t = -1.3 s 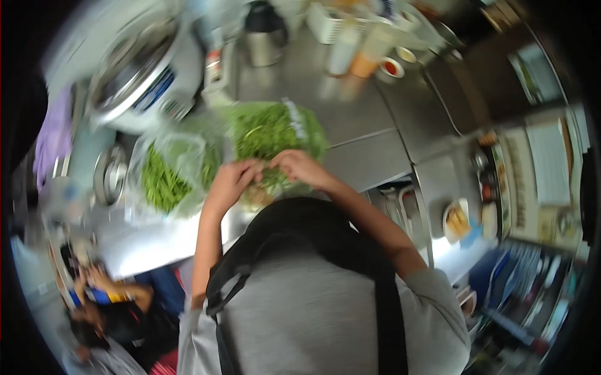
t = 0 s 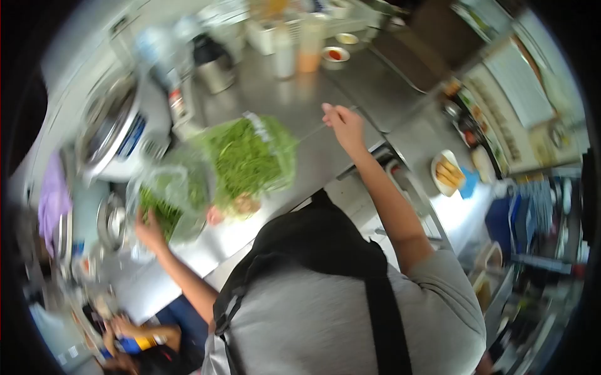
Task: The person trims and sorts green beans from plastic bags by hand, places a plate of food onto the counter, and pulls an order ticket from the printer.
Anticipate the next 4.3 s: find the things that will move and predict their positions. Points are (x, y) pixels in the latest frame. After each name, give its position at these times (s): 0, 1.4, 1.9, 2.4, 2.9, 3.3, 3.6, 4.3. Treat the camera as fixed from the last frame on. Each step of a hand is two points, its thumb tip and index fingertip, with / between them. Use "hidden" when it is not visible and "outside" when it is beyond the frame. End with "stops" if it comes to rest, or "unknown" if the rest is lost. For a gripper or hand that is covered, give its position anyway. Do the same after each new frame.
white plate of spring rolls: (447, 173) (424, 64) (417, 58) stops
left hand: (149, 209)/(139, 208) (201, 129)/(191, 124) (197, 158)/(185, 152) (228, 84)/(219, 78) (213, 140)/(205, 132) (232, 253)/(220, 250) (225, 217)/(213, 211) (185, 193)/(179, 184)
right hand: (326, 108)/(326, 115) (427, 75)/(420, 76) (433, 75)/(433, 77) (440, 97)/(454, 99) unknown

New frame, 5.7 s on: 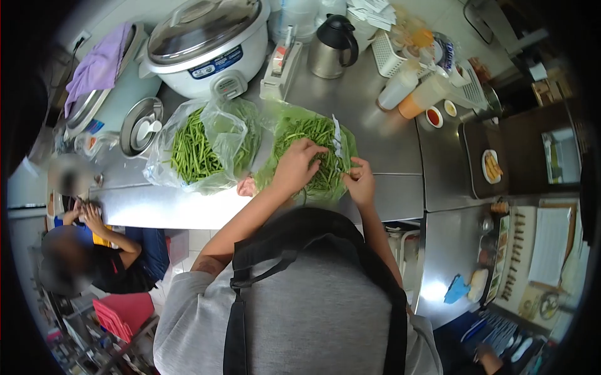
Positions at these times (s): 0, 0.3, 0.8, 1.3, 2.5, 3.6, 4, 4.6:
green bean: hidden hidden hidden hidden hidden (342, 168) (325, 172) (326, 170)
left hand: (317, 162)/(324, 150) (331, 144)/(341, 135) (316, 160)/(318, 152) (347, 165)/(355, 141) (301, 160)/(318, 150) (334, 175)/(338, 166) (327, 165)/(330, 158) (315, 171)/(311, 167)
right hand: (341, 174)/(351, 159) (359, 164)/(365, 155) (363, 169)/(361, 154) (363, 162)/(366, 141) (359, 168)/(360, 161) (357, 166)/(355, 173) (334, 179)/(324, 184) (353, 163)/(343, 166)

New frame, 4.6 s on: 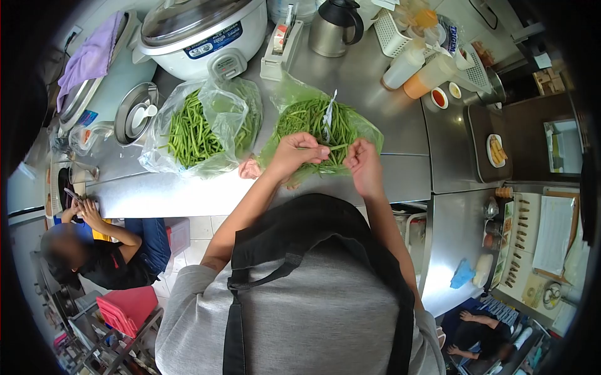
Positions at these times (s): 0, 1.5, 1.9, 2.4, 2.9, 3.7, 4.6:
green bean: (333, 148) (316, 138) (311, 137) (304, 145) hidden hidden hidden
green bean: hidden hidden hidden hidden (338, 146) (343, 136) (313, 144)
left hand: (322, 150)/(318, 145) (332, 138)/(337, 139) (322, 132)/(323, 141) (323, 148)/(325, 163) (328, 149)/(327, 144) (339, 138)/(335, 136) (311, 121)/(315, 132)
right hand: (362, 140)/(352, 143) (348, 144)/(337, 145) (325, 157)/(321, 161) (321, 165)/(320, 169) (349, 155)/(346, 148) (359, 133)/(349, 139) (316, 158)/(320, 164)

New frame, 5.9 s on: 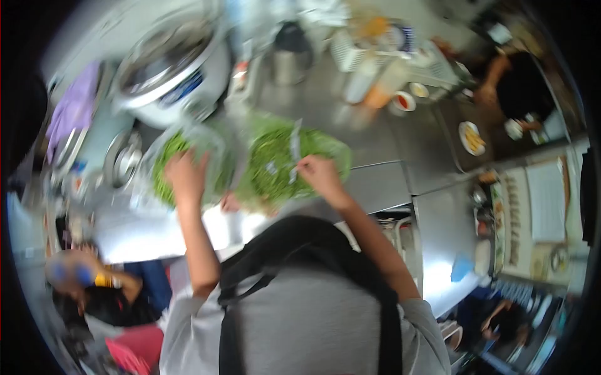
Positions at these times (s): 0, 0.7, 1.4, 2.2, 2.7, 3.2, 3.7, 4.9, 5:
left hand: (205, 156)/(192, 151) (289, 169)/(296, 160) (290, 163)/(290, 160) (186, 167)/(176, 159) (279, 171)/(271, 169) (284, 170)/(281, 165) (283, 167)/(284, 163) (274, 174)/(263, 168) (275, 178)/(263, 174)
right hand: (299, 168)/(302, 165) (298, 175)/(303, 178) (302, 177)/(291, 185) (304, 177)/(298, 175) (308, 177)/(298, 176) (297, 171)/(299, 164) (299, 167)/(298, 165) (295, 168)/(289, 178) (295, 166)/(289, 175)

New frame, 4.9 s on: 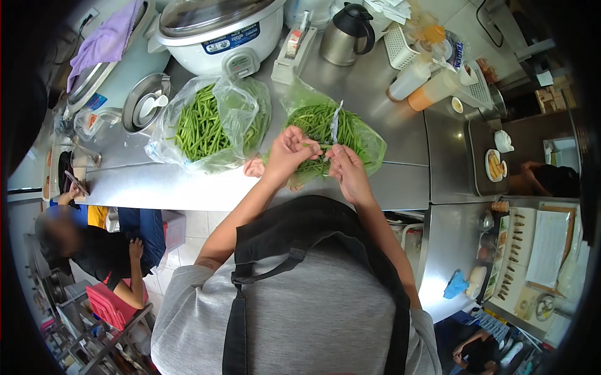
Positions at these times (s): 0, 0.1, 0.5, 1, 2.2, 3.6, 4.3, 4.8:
green bean: hidden hidden hidden hidden (328, 130) (323, 140) (317, 156) hidden
left hand: (313, 147)/(304, 139) (313, 152)/(302, 144) (316, 161)/(306, 156) (216, 112)/(210, 101) (327, 125)/(327, 124) (316, 138)/(320, 130) (314, 156)/(321, 152) (210, 110)/(205, 102)
right hand: (337, 146)/(328, 155) (337, 144)/(328, 152) (341, 133)/(333, 140) (337, 131)/(334, 130) (327, 135)/(323, 136) (337, 139)/(328, 149) (326, 150)/(319, 162) (334, 170)/(330, 175)

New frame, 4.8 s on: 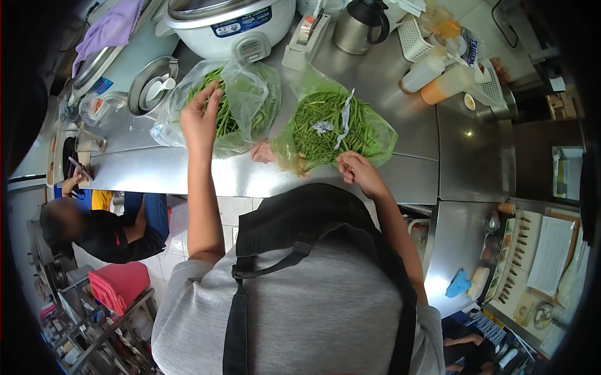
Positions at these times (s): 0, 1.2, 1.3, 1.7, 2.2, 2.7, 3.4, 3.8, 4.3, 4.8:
green bean: hidden (320, 147) (323, 148) (329, 141) (340, 136) (329, 132) (330, 133) (324, 131) (320, 145) hidden
left hand: (218, 92)/(213, 84) (321, 142)/(319, 145) (321, 141)/(320, 144) (328, 139)/(333, 135) (328, 142)/(333, 136) (325, 133)/(329, 127) (322, 129)/(326, 121) (321, 135)/(321, 125) (313, 134)/(320, 129) (210, 90)/(206, 81)
right hand: (344, 158)/(339, 163) (339, 160)/(333, 162) (333, 157)/(328, 160) (332, 152)/(331, 152) (352, 131)/(348, 137) (333, 138)/(335, 143) (343, 141)/(332, 142) (331, 142)/(323, 144) (326, 150)/(326, 153) (354, 126)/(350, 132)

